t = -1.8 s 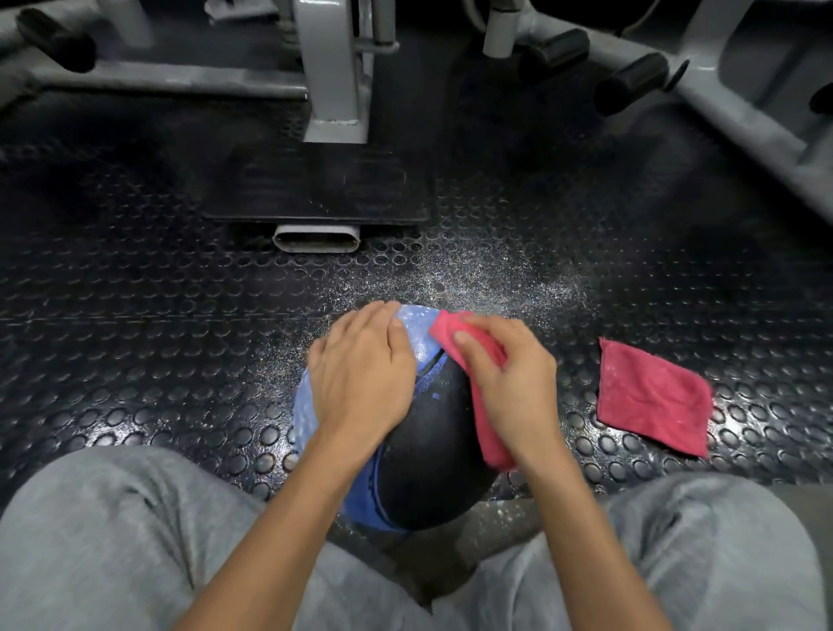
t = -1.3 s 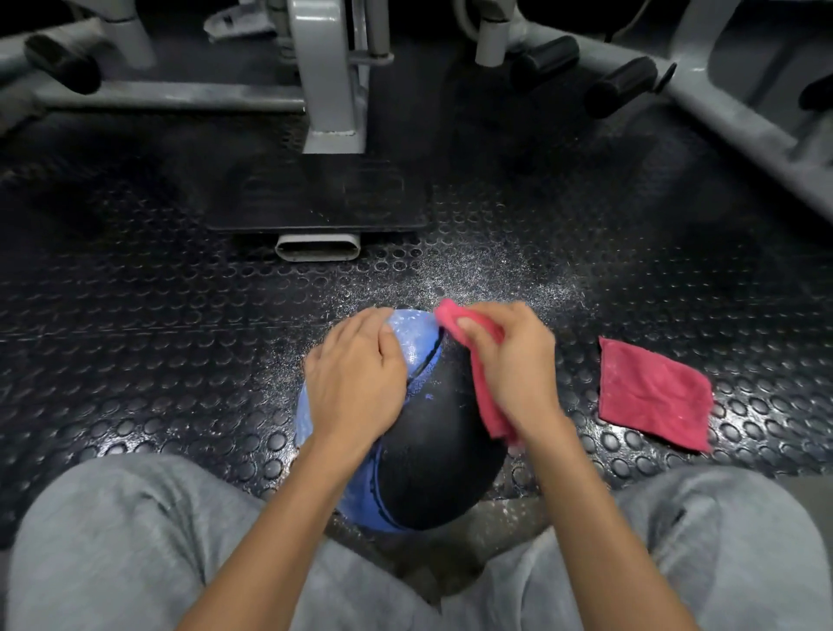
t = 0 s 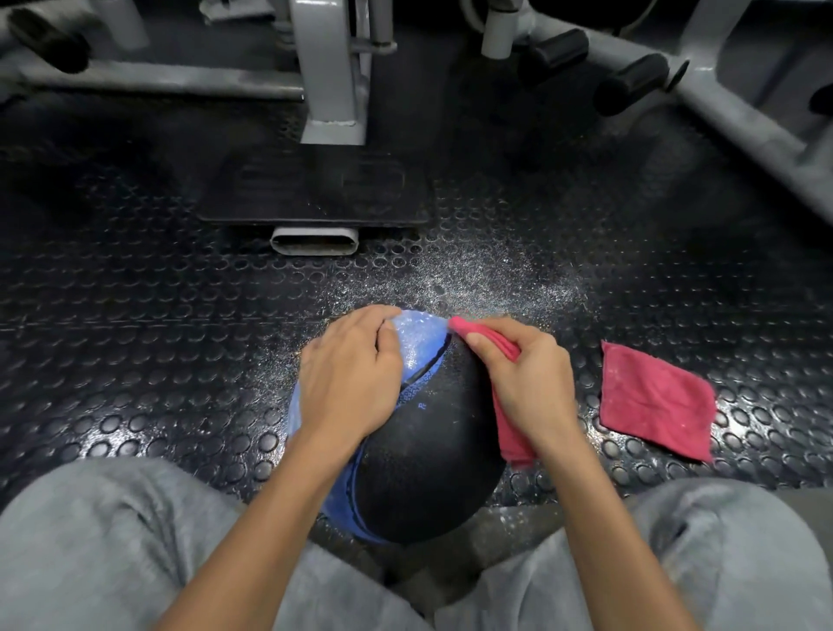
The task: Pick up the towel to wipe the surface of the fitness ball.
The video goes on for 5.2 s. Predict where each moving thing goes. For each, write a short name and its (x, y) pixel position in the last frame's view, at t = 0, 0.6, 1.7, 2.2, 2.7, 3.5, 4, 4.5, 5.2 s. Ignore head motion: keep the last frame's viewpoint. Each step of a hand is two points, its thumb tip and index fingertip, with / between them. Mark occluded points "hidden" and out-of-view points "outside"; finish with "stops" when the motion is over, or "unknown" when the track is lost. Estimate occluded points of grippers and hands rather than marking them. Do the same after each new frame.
blue and black medicine ball: (397, 427) (388, 426) (349, 395) (336, 388) (334, 395) (346, 401) (366, 405) (361, 402) (350, 397)
folded pink towel: (501, 386) (460, 401) (402, 344) (413, 359) (429, 391) (418, 321) (429, 325) (446, 358) (415, 359)
left hand: (384, 319)/(399, 301) (379, 315)/(398, 301) (313, 287)/(329, 271) (287, 282)/(310, 272) (294, 285)/(311, 274) (315, 289)/(322, 277) (363, 290)/(368, 280) (362, 286)/(375, 283) (361, 305)/(340, 277)
right hand: (466, 331)/(463, 321) (423, 355)/(419, 335) (379, 323)/(374, 303) (389, 321)/(388, 295) (408, 355)/(411, 329) (388, 289)/(381, 274) (404, 295)/(399, 279) (426, 327)/(421, 312) (394, 346)/(388, 324)

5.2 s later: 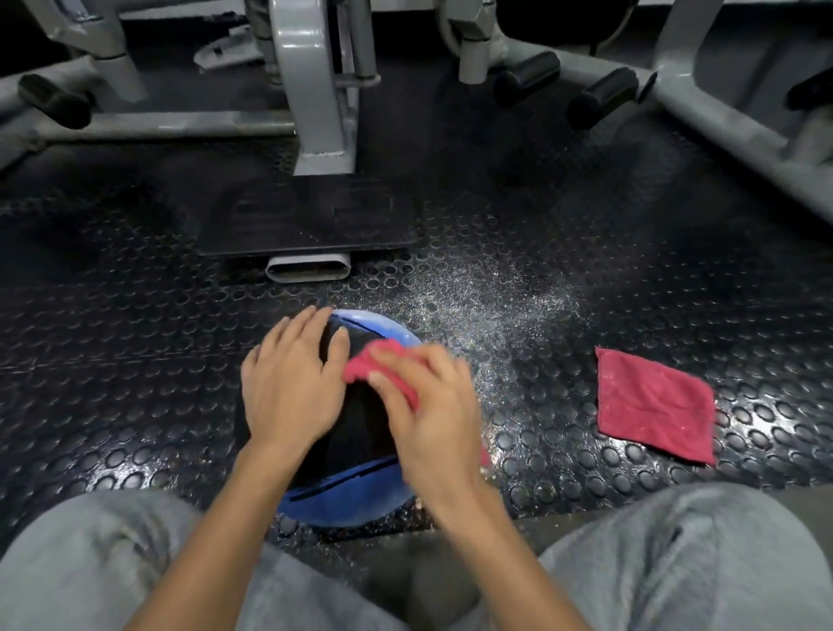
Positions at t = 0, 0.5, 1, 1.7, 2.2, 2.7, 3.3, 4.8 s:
blue and black medicine ball: (338, 418) (337, 414) (327, 413) (331, 404) (329, 404) (329, 402) (329, 393) (343, 401)
folded pink towel: (394, 377) (440, 410) (432, 403) (376, 336) (386, 338) (396, 373) (374, 375) (440, 392)
left hand: (343, 328)/(325, 302) (313, 319)/(311, 295) (295, 316)/(293, 297) (299, 304)/(294, 291) (290, 304)/(285, 292) (289, 301)/(285, 289) (289, 292)/(289, 289) (351, 309)/(330, 291)
right hand: (372, 365)/(367, 345) (423, 368)/(421, 351) (413, 367)/(412, 347) (347, 324)/(340, 315) (357, 320)/(347, 309) (376, 355)/(371, 341) (360, 373)/(358, 356) (436, 361)/(430, 356)

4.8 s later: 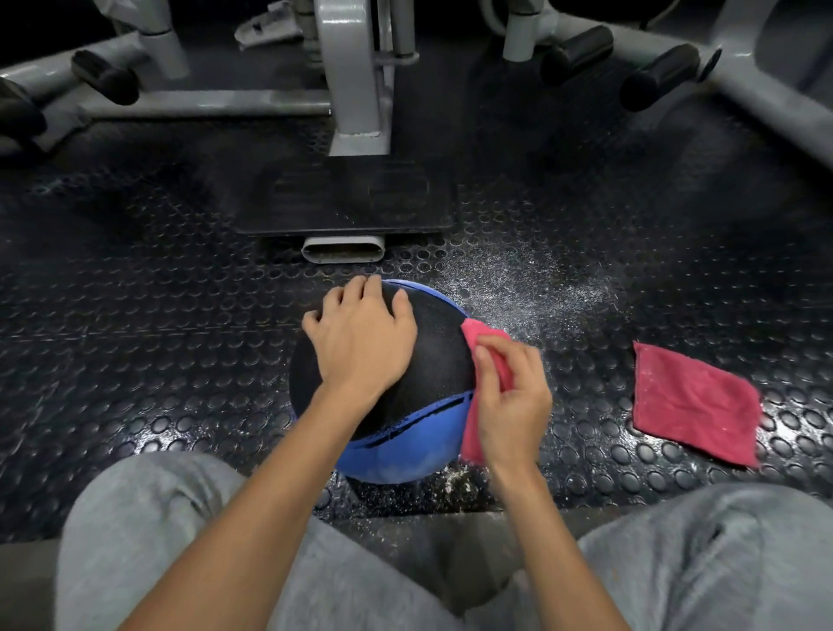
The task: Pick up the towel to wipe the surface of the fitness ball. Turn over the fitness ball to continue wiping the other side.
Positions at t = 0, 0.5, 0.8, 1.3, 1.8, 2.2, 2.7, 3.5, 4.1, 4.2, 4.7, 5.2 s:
blue and black medicine ball: (384, 381) (365, 369) (343, 345) (335, 330) (344, 323) (339, 326) (334, 327) (334, 333) (330, 338) (330, 338) (332, 343) (348, 363)
folded pink towel: (483, 377) (530, 416) (396, 303) (364, 308) (380, 330) (385, 359) (360, 328) (398, 370) (364, 317) (379, 334) (355, 336) (471, 390)
left hand: (395, 290)/(373, 272) (362, 288)/(349, 264) (338, 269)/(335, 249) (299, 240)/(312, 248) (303, 232)/(317, 240) (292, 236)/(302, 237) (280, 244)/(293, 250) (285, 251)/(291, 251) (278, 259)/(275, 249) (270, 263)/(268, 250) (279, 267)/(274, 254) (339, 298)/(337, 266)
right hand: (480, 346)/(474, 340) (539, 359)/(554, 333) (382, 265)/(382, 244) (349, 300)/(348, 280) (367, 328)/(367, 311) (361, 366)/(360, 353) (342, 335)/(338, 325) (400, 339)/(394, 338) (341, 299)/(343, 295) (377, 311)/(377, 308) (346, 329)/(348, 323) (480, 329)/(481, 329)

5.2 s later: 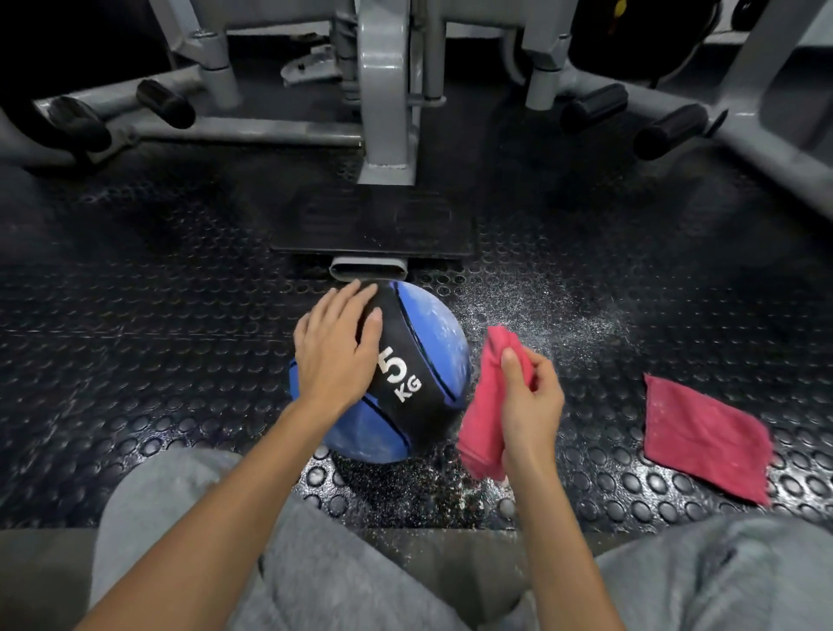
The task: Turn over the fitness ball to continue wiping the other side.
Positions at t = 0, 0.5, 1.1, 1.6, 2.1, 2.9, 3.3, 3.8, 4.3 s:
blue and black medicine ball: (379, 371) (395, 371) (392, 360) (392, 351) (391, 356) (409, 417) (442, 418) (469, 420) (480, 426)
folded pink towel: (492, 403) (443, 354) (424, 358) (430, 436) (437, 390) (471, 410) (507, 389) (544, 390) (533, 379)
left hand: (376, 309)/(373, 281) (396, 301)/(402, 278) (382, 278)/(389, 264) (378, 264)/(385, 256) (376, 272)/(379, 259) (373, 325)/(365, 310) (453, 347)/(426, 310) (475, 331)/(463, 307) (482, 351)/(466, 317)
right hand: (503, 347)/(504, 347) (423, 355)/(430, 320) (425, 348)/(425, 326) (430, 421)/(431, 400) (433, 385)/(433, 362) (462, 397)/(460, 374) (490, 380)/(486, 365) (528, 371)/(532, 347) (517, 341)/(518, 324)

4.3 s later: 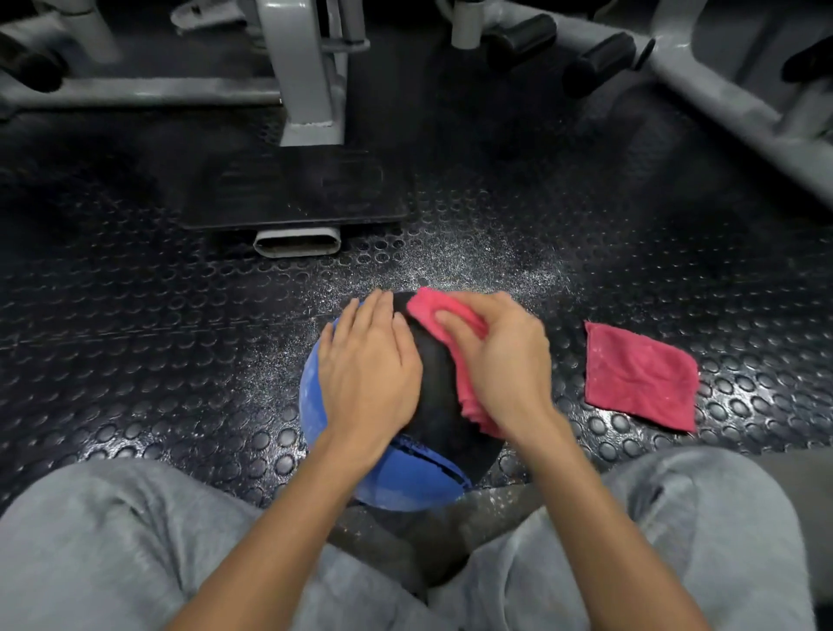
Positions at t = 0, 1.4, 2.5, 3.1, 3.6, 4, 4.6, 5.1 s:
blue and black medicine ball: (406, 399) (343, 397) (357, 366) (348, 359) (347, 355) (346, 365) (351, 375) (337, 390)
folded pink towel: (454, 345) (431, 391) (374, 376) (359, 381) (345, 327) (362, 304) (379, 321) (483, 409)
left hand: (398, 321)/(385, 285) (306, 333)/(313, 296) (308, 269)/(307, 262) (277, 279)/(282, 269) (278, 276)/(281, 267) (277, 297)/(276, 280) (296, 305)/(296, 284) (305, 304)/(291, 278)
right hand: (434, 307)/(436, 288) (428, 347)/(425, 324) (342, 381)/(322, 357) (345, 379)/(325, 357) (316, 325)/(304, 314) (314, 248)/(306, 241) (343, 286)/(346, 249) (518, 363)/(506, 363)

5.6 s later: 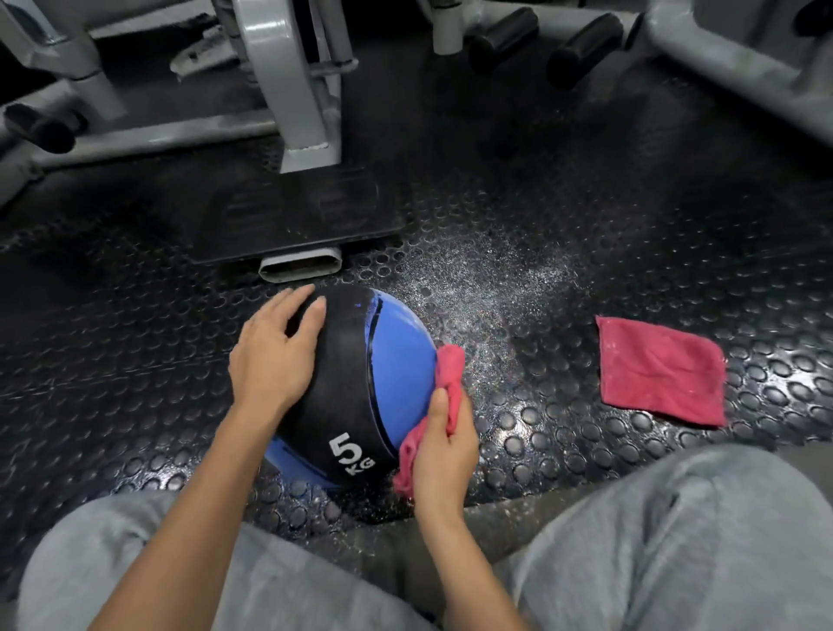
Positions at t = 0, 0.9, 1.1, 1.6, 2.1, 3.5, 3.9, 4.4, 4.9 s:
blue and black medicine ball: (340, 386) (295, 384) (285, 390) (282, 387) (288, 391) (309, 399) (320, 389) stops
folded pink towel: (431, 414) (348, 370) (377, 432) (377, 404) (385, 396) (342, 323) (352, 331) (395, 396) (406, 417)
left hand: (324, 295)/(314, 278) (243, 301)/(246, 290) (211, 315)/(222, 302) (203, 313)/(211, 300) (208, 320)/(215, 304) (269, 334)/(272, 304) (271, 308)/(280, 287) (268, 291)/(265, 287) (278, 297)/(266, 285)
right hand: (436, 382)/(433, 372) (338, 384)/(339, 352) (392, 397)/(383, 385) (384, 373)/(374, 360) (385, 362)/(381, 344) (284, 310)/(292, 301) (314, 332)/(312, 310) (407, 363)/(410, 346) (418, 378)/(411, 370)

